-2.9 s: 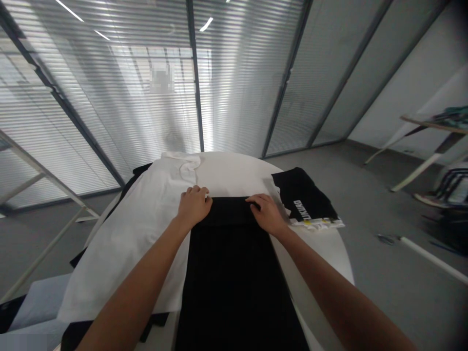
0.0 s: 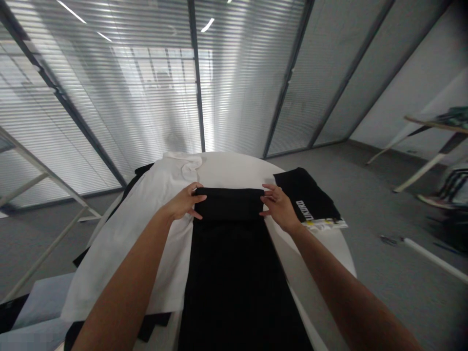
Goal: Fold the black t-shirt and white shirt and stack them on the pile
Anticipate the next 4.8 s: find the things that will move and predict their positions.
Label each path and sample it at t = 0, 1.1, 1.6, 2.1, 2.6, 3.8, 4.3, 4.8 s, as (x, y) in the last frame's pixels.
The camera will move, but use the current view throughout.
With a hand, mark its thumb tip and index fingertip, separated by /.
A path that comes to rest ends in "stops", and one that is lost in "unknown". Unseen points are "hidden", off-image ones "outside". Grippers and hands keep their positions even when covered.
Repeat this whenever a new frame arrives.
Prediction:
black t-shirt: (235, 265) (236, 259) (237, 260) (236, 258) (236, 256) (236, 256) (237, 256) (236, 240)
left hand: (209, 197)/(205, 192) (209, 196)/(210, 194) (236, 215)/(232, 200) (221, 206)/(218, 197) (211, 200)/(209, 200) (206, 198)/(204, 200) (204, 205)/(207, 201) (204, 200)/(205, 193)
right hand: (260, 197)/(262, 186) (264, 201)/(256, 200) (238, 216)/(234, 202) (251, 209)/(249, 197) (256, 204)/(257, 202) (259, 206)/(255, 195) (258, 206)/(255, 196) (261, 199)/(261, 187)

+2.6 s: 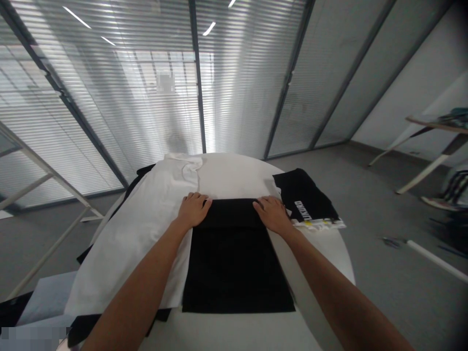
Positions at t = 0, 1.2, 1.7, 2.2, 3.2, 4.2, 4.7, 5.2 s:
black t-shirt: (235, 255) (235, 255) (236, 254) (235, 239) (234, 232) (238, 239) stops
left hand: (211, 200)/(209, 200) (206, 198)/(205, 200) (204, 205)/(207, 201) (203, 200)/(205, 193) (201, 219)/(216, 210) (214, 220)/(211, 216) (211, 214)/(211, 206) (237, 222)/(232, 206)
right hand: (255, 204)/(256, 202) (258, 206)/(255, 195) (257, 206)/(254, 196) (259, 199)/(260, 188) (274, 206)/(267, 206) (259, 210)/(252, 205) (262, 210)/(257, 206) (237, 220)/(234, 208)

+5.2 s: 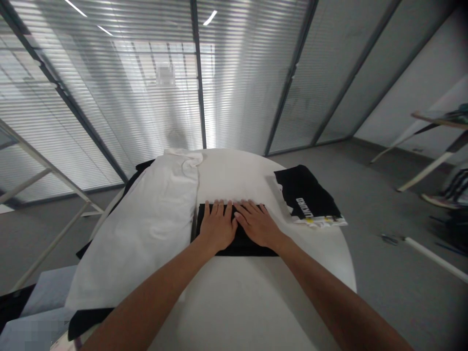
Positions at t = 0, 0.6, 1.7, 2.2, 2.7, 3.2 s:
black t-shirt: (238, 232) (237, 228) (232, 250) (273, 225) (307, 190) (319, 193)
left hand: (237, 219)/(233, 203) (221, 205)/(215, 195) (212, 204)/(215, 208) (201, 201)/(200, 197) stops
right hand: (238, 216)/(235, 204) (254, 206)/(254, 197) (239, 228)/(240, 223) (282, 209)/(283, 203) (315, 185)/(319, 185) (282, 184)/(278, 178)

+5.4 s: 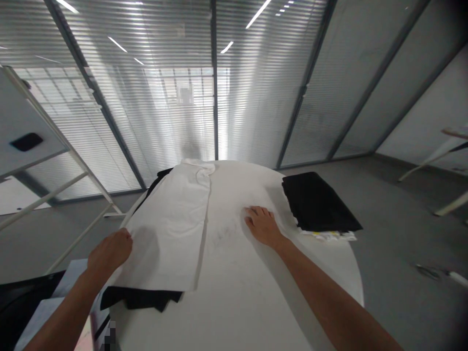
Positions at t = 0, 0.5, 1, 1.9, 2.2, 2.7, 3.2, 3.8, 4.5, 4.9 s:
white shirt: (170, 229) (170, 230) (175, 228) (185, 224) (186, 224) (209, 224) (209, 229) (219, 231) (224, 234) (221, 237)
right hand: (248, 218)/(245, 210) (248, 218)/(245, 210) (248, 218)/(245, 210) (264, 211)/(257, 205) (260, 218)/(255, 214) (282, 214)/(280, 216) (255, 218)/(251, 214) (235, 207)/(238, 196) (255, 183)/(258, 180) (227, 196)/(232, 187)

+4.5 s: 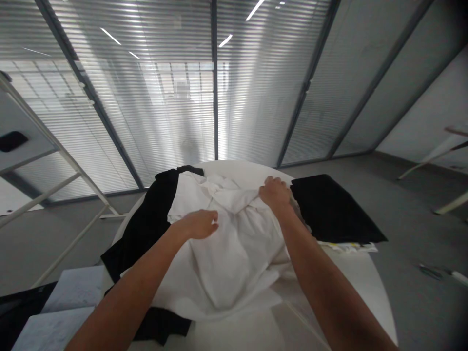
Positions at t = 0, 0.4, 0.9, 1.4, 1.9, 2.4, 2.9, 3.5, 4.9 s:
white shirt: (230, 246) (227, 247) (222, 246) (222, 240) (225, 241) (225, 241) (232, 240) (227, 241) (221, 240)
left hand: (218, 228)/(217, 226) (209, 206)/(205, 201) (174, 189)/(173, 190) (170, 187)/(168, 182) (201, 201)/(201, 193) (201, 201)/(202, 194) (201, 200)/(201, 194) (201, 200)/(202, 194) (150, 196)/(145, 197)
right hand: (264, 188)/(266, 184) (232, 202)/(237, 192) (248, 185)/(248, 187) (251, 187)/(249, 188) (263, 192)/(263, 185) (259, 194)/(260, 190) (306, 175)/(308, 167) (229, 197)/(231, 187) (231, 199)/(231, 193)

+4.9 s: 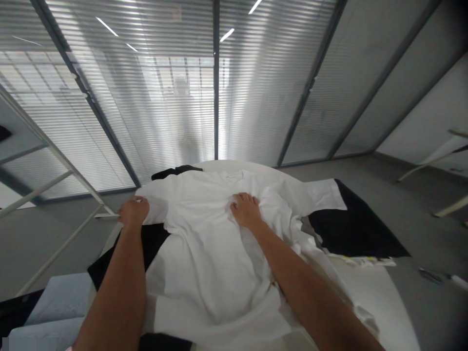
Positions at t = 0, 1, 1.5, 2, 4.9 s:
white shirt: (223, 249) (222, 249) (223, 249) (223, 249) (238, 251)
left hand: (145, 200)/(140, 200) (142, 200)/(131, 205) unknown
right hand: (234, 203)/(234, 197) (234, 203)/(234, 197) (233, 203)/(233, 196) (233, 203)/(233, 196) (295, 186)/(295, 184)

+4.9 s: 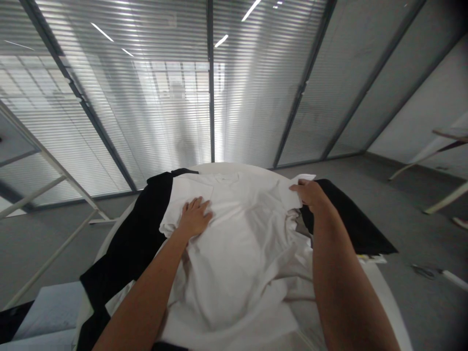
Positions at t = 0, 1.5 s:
right hand: (289, 187)/(288, 185) (270, 190)/(271, 191)

